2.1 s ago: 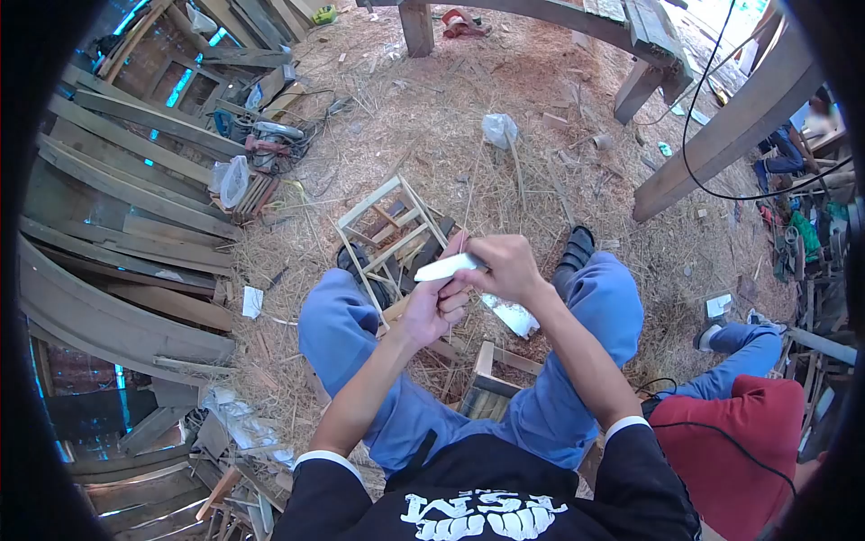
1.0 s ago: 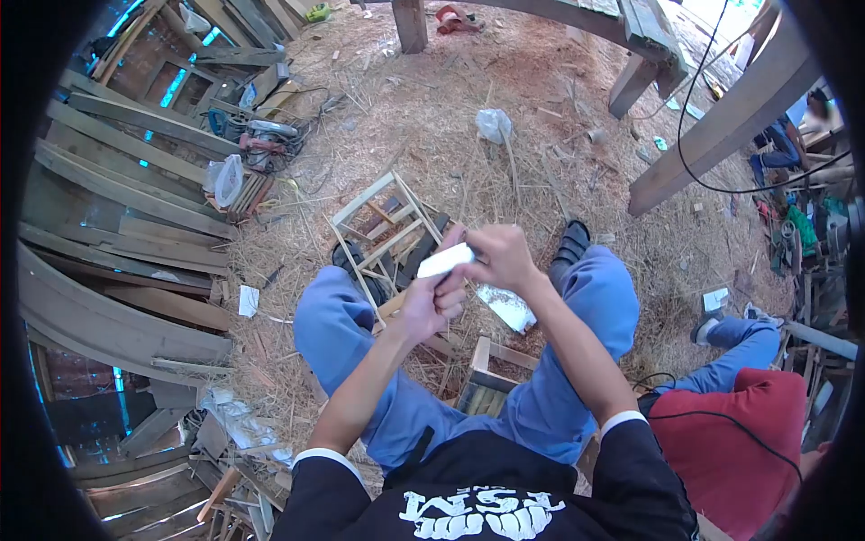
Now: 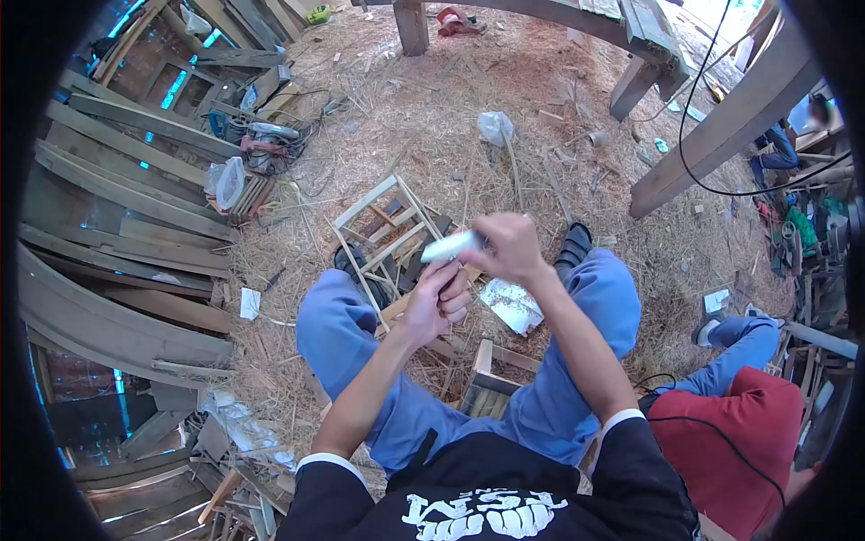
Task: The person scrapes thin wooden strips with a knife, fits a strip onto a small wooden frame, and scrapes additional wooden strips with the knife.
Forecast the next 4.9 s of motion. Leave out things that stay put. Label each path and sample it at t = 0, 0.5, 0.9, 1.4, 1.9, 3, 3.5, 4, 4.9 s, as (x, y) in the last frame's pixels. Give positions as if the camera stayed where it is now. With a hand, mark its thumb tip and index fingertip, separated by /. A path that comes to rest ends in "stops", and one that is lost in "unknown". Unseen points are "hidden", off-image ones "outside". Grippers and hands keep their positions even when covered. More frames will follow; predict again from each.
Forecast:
knife with steel blade and dark handle: (468, 242) (471, 255) (476, 244) (492, 216) (479, 243) (470, 244) (464, 248) (473, 242) (470, 254)
thin wooden strip: (470, 196) (476, 200) (466, 203) (468, 195) (483, 202) (487, 202) (480, 200) (477, 201) (471, 209)
left hand: (452, 263)/(458, 234) (456, 269)/(472, 254) (456, 264)/(468, 264) (456, 264)/(471, 245) (460, 267)/(467, 239) (463, 256)/(465, 247) (458, 258)/(460, 246) (457, 256)/(463, 237) (458, 262)/(463, 239)
right hand: (456, 257)/(483, 237) (457, 272)/(482, 247) (461, 258)/(491, 239) (471, 231)/(502, 224) (463, 255)/(494, 239) (460, 255)/(472, 244) (455, 261)/(469, 241) (462, 256)/(479, 236) (462, 268)/(487, 247)

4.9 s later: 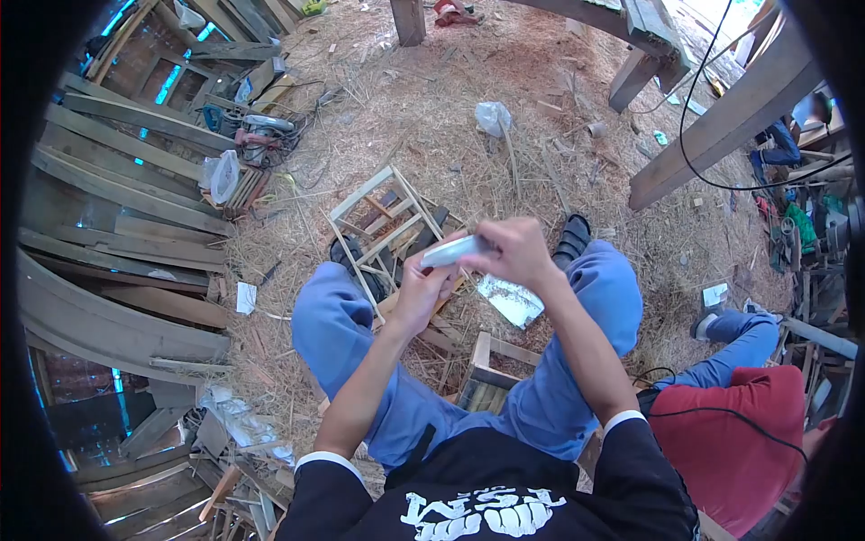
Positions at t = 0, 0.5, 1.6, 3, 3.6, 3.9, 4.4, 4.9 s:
knife with steel blade and dark handle: (468, 246) (476, 228) (469, 240) (466, 249) (487, 222) (492, 231) (487, 229) (467, 226)
thin wooden strip: (469, 200) (471, 194) (477, 196) (477, 193) (487, 187) (490, 187) (495, 187) (463, 187)
left hand: (456, 255)/(460, 231) (449, 246)/(455, 226) (455, 251)/(461, 233) (453, 256)/(460, 233) (467, 257)/(475, 247) (467, 262)/(475, 239) (467, 257)/(475, 236) (444, 258)/(451, 231)
right hand: (459, 261)/(486, 239) (465, 245)/(493, 224) (463, 247)/(489, 233) (456, 260)/(471, 244) (472, 238)/(498, 223) (477, 249)/(502, 234) (474, 245)/(495, 231) (453, 241)/(480, 231)

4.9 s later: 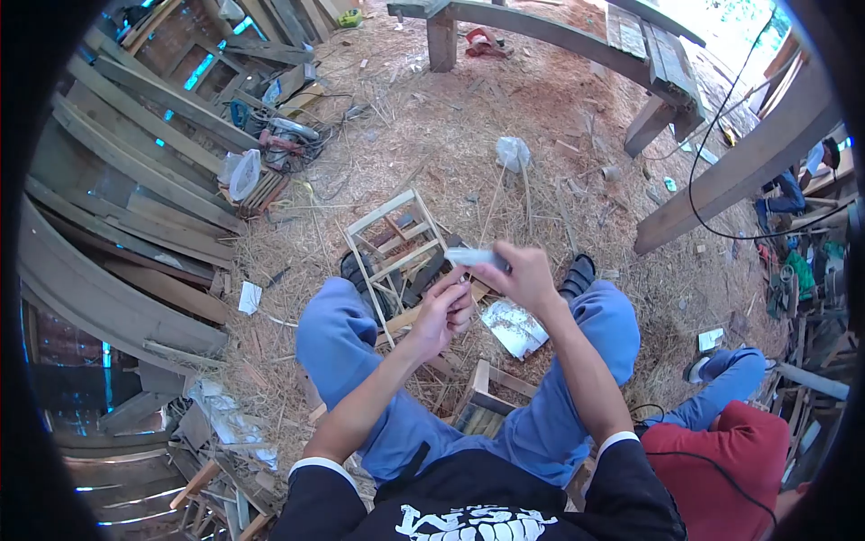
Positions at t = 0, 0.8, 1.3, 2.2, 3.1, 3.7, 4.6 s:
knife with steel blade and dark handle: (488, 257) (490, 261) (480, 282) (492, 263) (491, 261) (533, 229) (505, 252)
thin wooden strip: (488, 220) (495, 222) (513, 224) (491, 224) (510, 221) (475, 228) (526, 244)
left hand: (464, 285)/(471, 260) (475, 281)/(483, 272) (485, 287)/(489, 267) (465, 282)/(472, 259) (475, 289)/(486, 267) (445, 246)/(455, 240) (483, 255)/(486, 257)
right hand: (475, 270)/(499, 263) (481, 271)/(502, 265) (483, 291)/(503, 282) (482, 274)/(504, 264) (490, 272)/(520, 265) (539, 223)/(549, 233) (491, 260)/(486, 245)

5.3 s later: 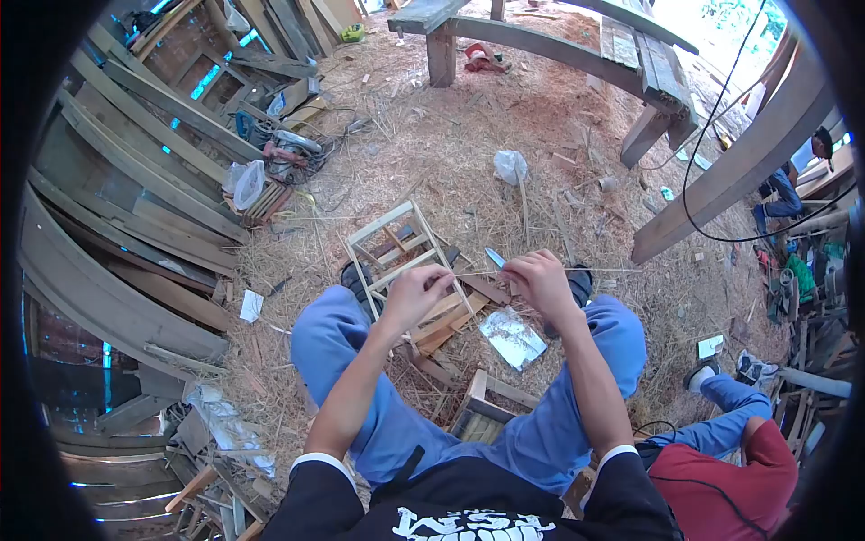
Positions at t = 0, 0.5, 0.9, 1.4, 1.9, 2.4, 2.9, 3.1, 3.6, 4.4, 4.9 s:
thin wooden strip: (541, 270) (520, 286) (485, 287) (485, 271) hidden hidden hidden hidden (526, 293) (531, 295) (535, 293)
small wooden frame: (404, 266) (404, 266) (396, 261) (402, 258) (441, 189) (494, 233) (465, 218) (455, 244) (452, 275) (464, 270) (465, 266)
left hand: (448, 280)/(449, 276) (431, 294)/(425, 288) (410, 304)/(402, 293) (425, 306)/(414, 305) (405, 254)/(376, 246) (456, 270)/(447, 270) (418, 256)/(415, 242) (402, 245)/(408, 255) (419, 260)/(425, 261) (421, 247)/(427, 255) (425, 248)/(430, 253)
right hand: (506, 275)/(508, 271) (483, 277)/(483, 273) (445, 278)/(449, 273) (446, 258)/(449, 256) (494, 237)/(496, 234) (549, 267)/(552, 263) (557, 230)/(557, 231) (540, 250)/(542, 251) (469, 285)/(467, 275) (475, 290)/(473, 283) (487, 286)/(479, 277)

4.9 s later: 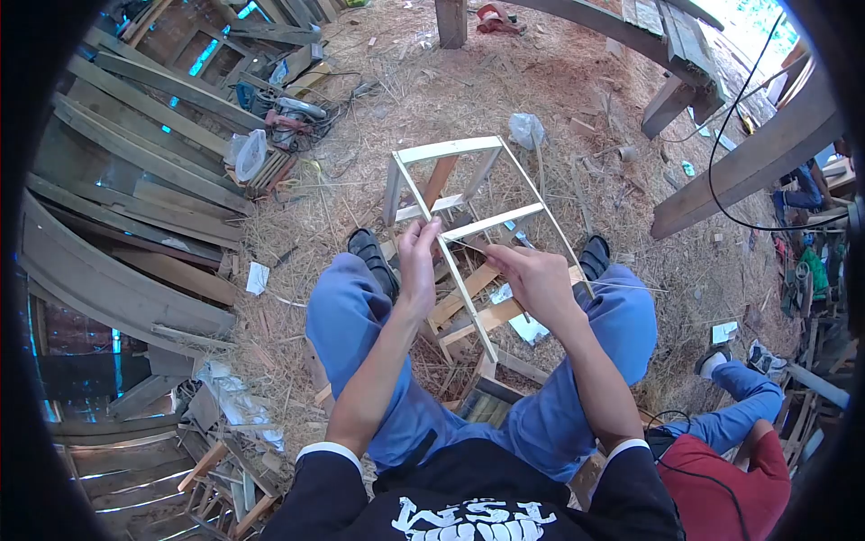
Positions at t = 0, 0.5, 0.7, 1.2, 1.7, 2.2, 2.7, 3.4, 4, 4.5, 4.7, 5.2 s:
thin wooden strip: (554, 272) (552, 275) (552, 274) (550, 276) (552, 284) (561, 303) (551, 305) (521, 314) (541, 297) (577, 313) (577, 325) (545, 311)
small wooden frame: (477, 237) (476, 238) (476, 239) (470, 239) (469, 244) (456, 237) (465, 230) (424, 233) (463, 231) (465, 225) (469, 233) (463, 239)
left hand: (432, 218)/(438, 223) (428, 216)/(436, 224) (427, 217)/(435, 226) (425, 217)/(433, 228) (427, 220)/(433, 234) (430, 223)/(435, 238) (424, 229)/(429, 251) (397, 239)/(401, 262) (429, 229)/(434, 249) (447, 219)/(444, 237) (457, 230)/(450, 241) (441, 246)/(431, 232)
right hand: (501, 262)/(491, 251) (502, 262)/(494, 250) (502, 260)/(494, 250) (492, 263)/(490, 255) (487, 271)/(486, 261) (482, 276)/(486, 272) (465, 272)/(470, 270) (428, 279)/(435, 277) (450, 264)/(458, 265) (492, 265)/(502, 265) (497, 286)/(507, 287) (470, 293)/(477, 289)

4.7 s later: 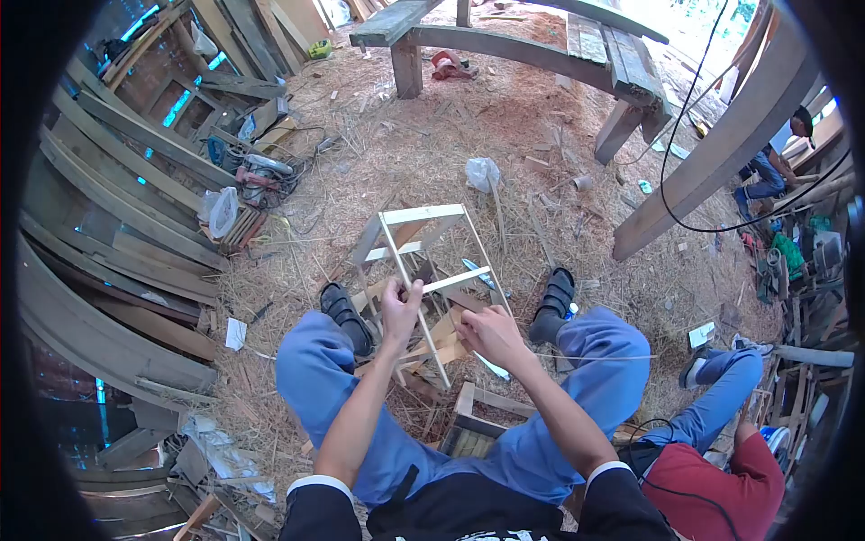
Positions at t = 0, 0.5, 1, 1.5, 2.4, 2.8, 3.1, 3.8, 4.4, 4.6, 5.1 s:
knife with steel blade and dark handle: (482, 277) (482, 277) (482, 277) (482, 277) (482, 277) (482, 277) (482, 277) (486, 274) (494, 278) (495, 242) (481, 264)
thin wooden strip: (541, 354) (511, 346) (448, 286) (469, 294) (395, 275) (363, 283) (382, 277) (459, 256) (468, 240) (468, 240) (430, 276)
small wooden frame: (430, 281) (427, 287) (428, 286) (428, 286) (413, 286) (380, 282) (379, 286) (385, 277) stops
left hand: (418, 280)/(412, 290) (406, 295)/(396, 282) (412, 265)/(416, 265) (470, 305)/(473, 298) (421, 288)/(421, 284) (406, 286)/(404, 283) (420, 279)/(418, 277) (462, 264)/(462, 267) (470, 252)/(471, 254) (469, 255)/(470, 254) (429, 291)/(430, 288)
right hand: (460, 327)/(470, 327) (437, 336)/(444, 333) (427, 273)/(435, 270) (465, 266)/(471, 264) (461, 312)/(464, 311) (425, 298)/(429, 299) (433, 289)/(443, 292) (492, 287)/(496, 279) (489, 281)/(495, 279) (496, 251)/(500, 244) (481, 286)/(487, 275)

